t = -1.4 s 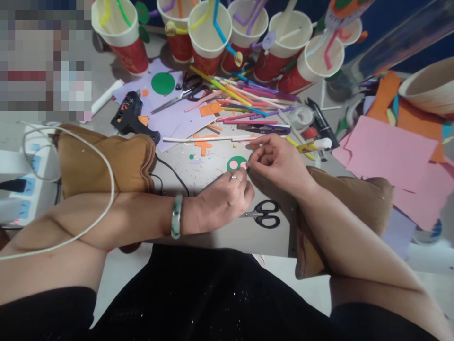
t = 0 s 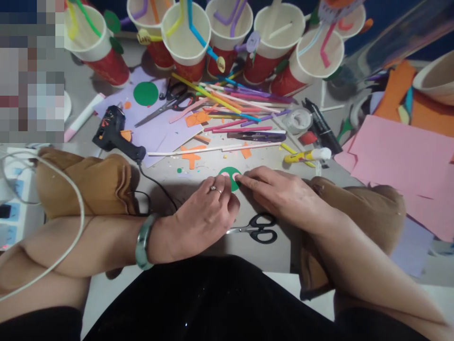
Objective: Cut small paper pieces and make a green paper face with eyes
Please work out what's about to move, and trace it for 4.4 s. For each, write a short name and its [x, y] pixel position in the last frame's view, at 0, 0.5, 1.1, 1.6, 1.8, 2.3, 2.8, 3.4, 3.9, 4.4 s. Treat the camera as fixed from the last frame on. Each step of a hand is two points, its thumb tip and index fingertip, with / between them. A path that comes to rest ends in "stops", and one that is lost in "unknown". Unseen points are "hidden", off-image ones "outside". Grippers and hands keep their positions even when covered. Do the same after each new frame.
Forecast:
left hand: [230, 206]/[226, 194] [228, 203]/[224, 196] [236, 205]/[227, 191] [236, 207]/[230, 189] [236, 210]/[231, 190] [234, 215]/[229, 195] [232, 205]/[229, 196] [233, 208]/[229, 197] [237, 211]/[231, 195] [232, 206]/[227, 209]

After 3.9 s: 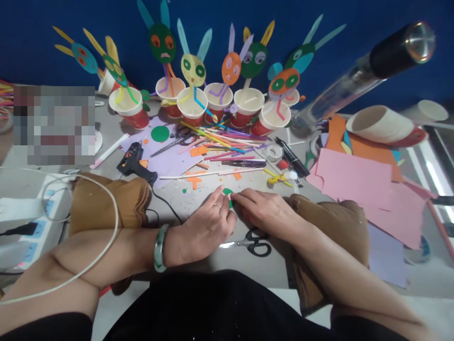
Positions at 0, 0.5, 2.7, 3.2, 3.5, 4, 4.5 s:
small black-handled scissors: [248, 243] [248, 243] [248, 243] [248, 243] [245, 242] [253, 255] [257, 205]
left hand: [234, 225]/[228, 211] [229, 220]/[226, 223] [226, 221]/[221, 216] [222, 222]/[219, 217] [226, 225]/[221, 217] [225, 223]/[224, 214] [230, 230]/[226, 221]
right hand: [243, 203]/[234, 198] [244, 202]/[234, 197] [267, 269]/[299, 236] [274, 217]/[283, 212] [259, 252]/[254, 241] [273, 263]/[267, 253] [261, 212]/[267, 208]

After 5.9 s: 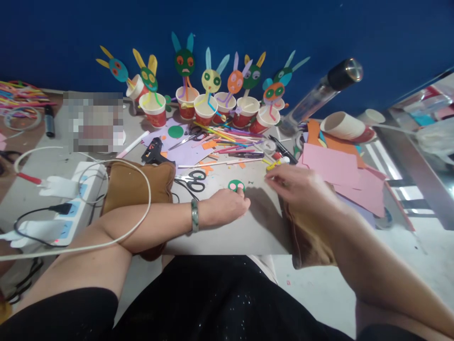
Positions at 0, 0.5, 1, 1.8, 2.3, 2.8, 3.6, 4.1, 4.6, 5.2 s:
black gel pen with clear barrel: [280, 152] [280, 152] [280, 152] [280, 152] [280, 152] [297, 163] [289, 184] [269, 191] [282, 199] [265, 185]
left hand: [241, 209]/[238, 203] [240, 208]/[239, 201] [239, 207]/[238, 201] [242, 209]/[239, 204] [238, 206]/[238, 204] [238, 205]/[238, 201] [240, 204]/[238, 201] [239, 199]/[238, 200] [242, 220]/[240, 222] [242, 220]/[241, 206]
right hand: [270, 176]/[267, 179] [232, 163]/[225, 155] [206, 154]/[203, 153] [292, 161]/[292, 162] [283, 164]/[288, 167] [301, 166]/[303, 169] [292, 200]/[296, 179] [275, 208]/[268, 208] [282, 214]/[271, 201] [261, 186]/[256, 178]

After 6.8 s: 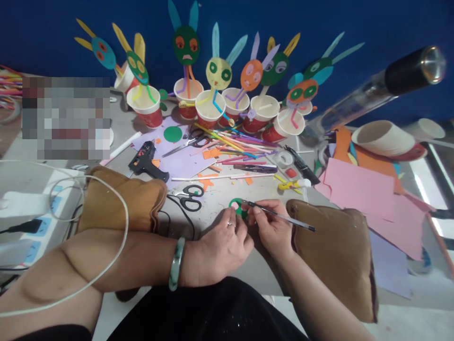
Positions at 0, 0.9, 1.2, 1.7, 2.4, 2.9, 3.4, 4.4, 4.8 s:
black gel pen with clear barrel: [279, 215] [269, 226] stops
left hand: [244, 241]/[241, 228] [242, 240]/[246, 224] [243, 241]/[248, 222] [243, 241]/[247, 223] [243, 241]/[248, 223] [242, 240]/[248, 223] [242, 239]/[248, 221] stops
right hand: [253, 204]/[258, 205] [245, 214]/[246, 210] [244, 215]/[244, 210] [244, 214]/[245, 210] [246, 215]/[246, 211] [246, 213]/[247, 210] [246, 214]/[248, 210] [246, 214]/[245, 211] [244, 215]/[243, 211]

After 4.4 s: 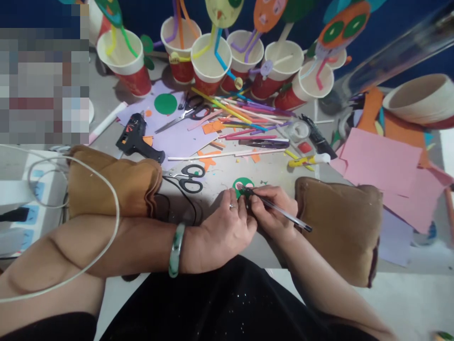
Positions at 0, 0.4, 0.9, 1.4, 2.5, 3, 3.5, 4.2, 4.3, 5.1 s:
black gel pen with clear barrel: [277, 208] [275, 209] [275, 209] [273, 208] [277, 209] [280, 209] [290, 210] stops
right hand: [252, 194]/[251, 191] [249, 195]/[249, 192] [250, 195]/[250, 191] [251, 193]/[252, 191] [255, 192]/[254, 193] [257, 193]/[258, 193] [266, 194]/[267, 195] stops

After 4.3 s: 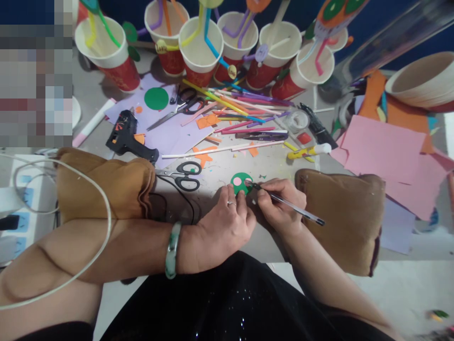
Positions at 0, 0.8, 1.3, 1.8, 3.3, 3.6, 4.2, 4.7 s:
black gel pen with clear barrel: [285, 203] [288, 201] [290, 202] [291, 202] [291, 210] [292, 208] [289, 207] [287, 208]

